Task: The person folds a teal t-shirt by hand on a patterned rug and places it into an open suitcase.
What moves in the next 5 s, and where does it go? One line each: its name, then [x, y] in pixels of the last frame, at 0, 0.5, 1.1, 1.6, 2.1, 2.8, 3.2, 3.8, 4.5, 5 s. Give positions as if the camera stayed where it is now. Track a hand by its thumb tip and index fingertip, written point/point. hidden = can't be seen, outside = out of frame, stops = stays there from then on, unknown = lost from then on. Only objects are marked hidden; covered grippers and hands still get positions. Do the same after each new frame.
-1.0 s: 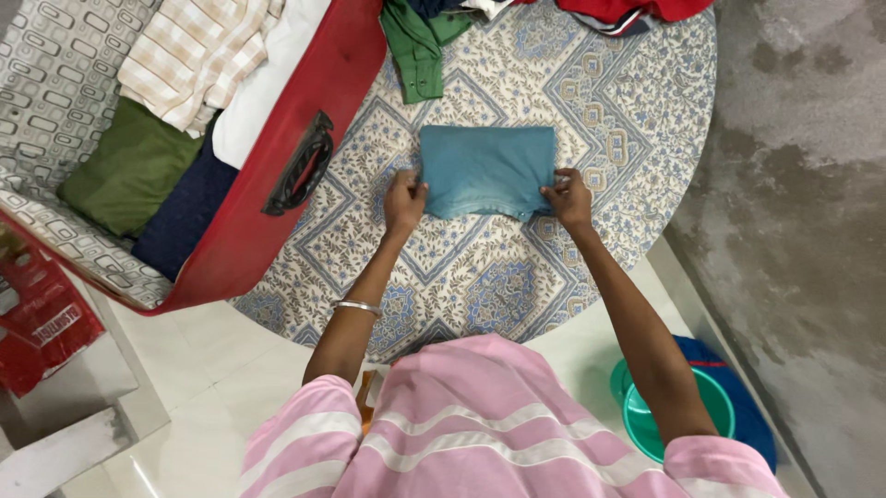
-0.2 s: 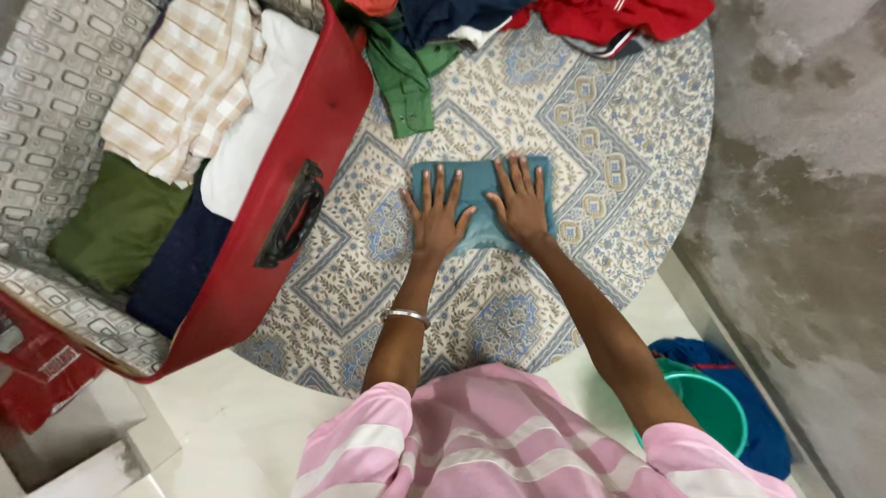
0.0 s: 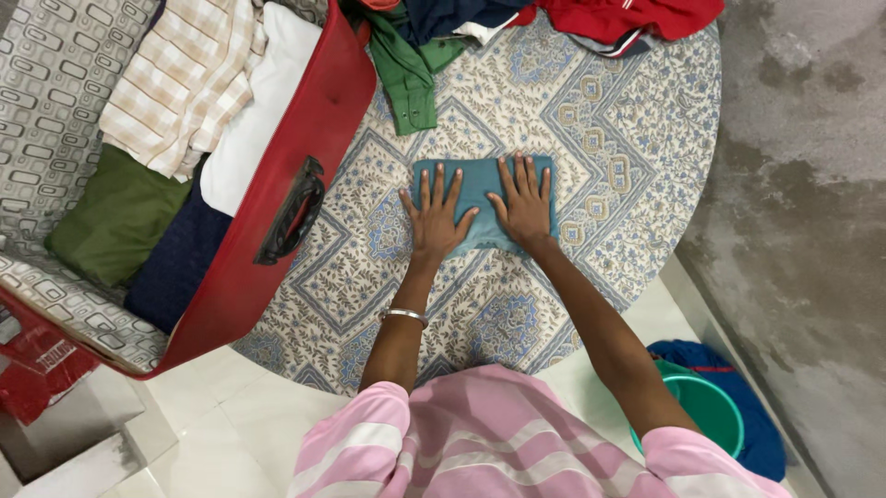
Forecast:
folded teal t-shirt: [483, 202] [482, 205] [485, 208] [487, 215] [477, 245] [371, 255] [107, 203] [46, 189] [78, 194] [103, 212]
left hand: [476, 210]/[458, 171] [475, 217]/[445, 173] [447, 201]/[434, 198] [449, 205]/[437, 193] [438, 221]/[426, 209] [356, 232]/[337, 209] [179, 204]/[166, 184] [88, 213]/[39, 216] [175, 179]/[149, 169] [292, 134]/[286, 112]
right hand: [489, 194]/[503, 160] [496, 194]/[513, 158] [536, 170]/[550, 174] [528, 183]/[552, 176] [526, 193]/[544, 186] [438, 171]/[454, 158] [195, 95]/[213, 71] [142, 122]/[137, 78] [233, 44]/outside [361, 102]/[384, 54]

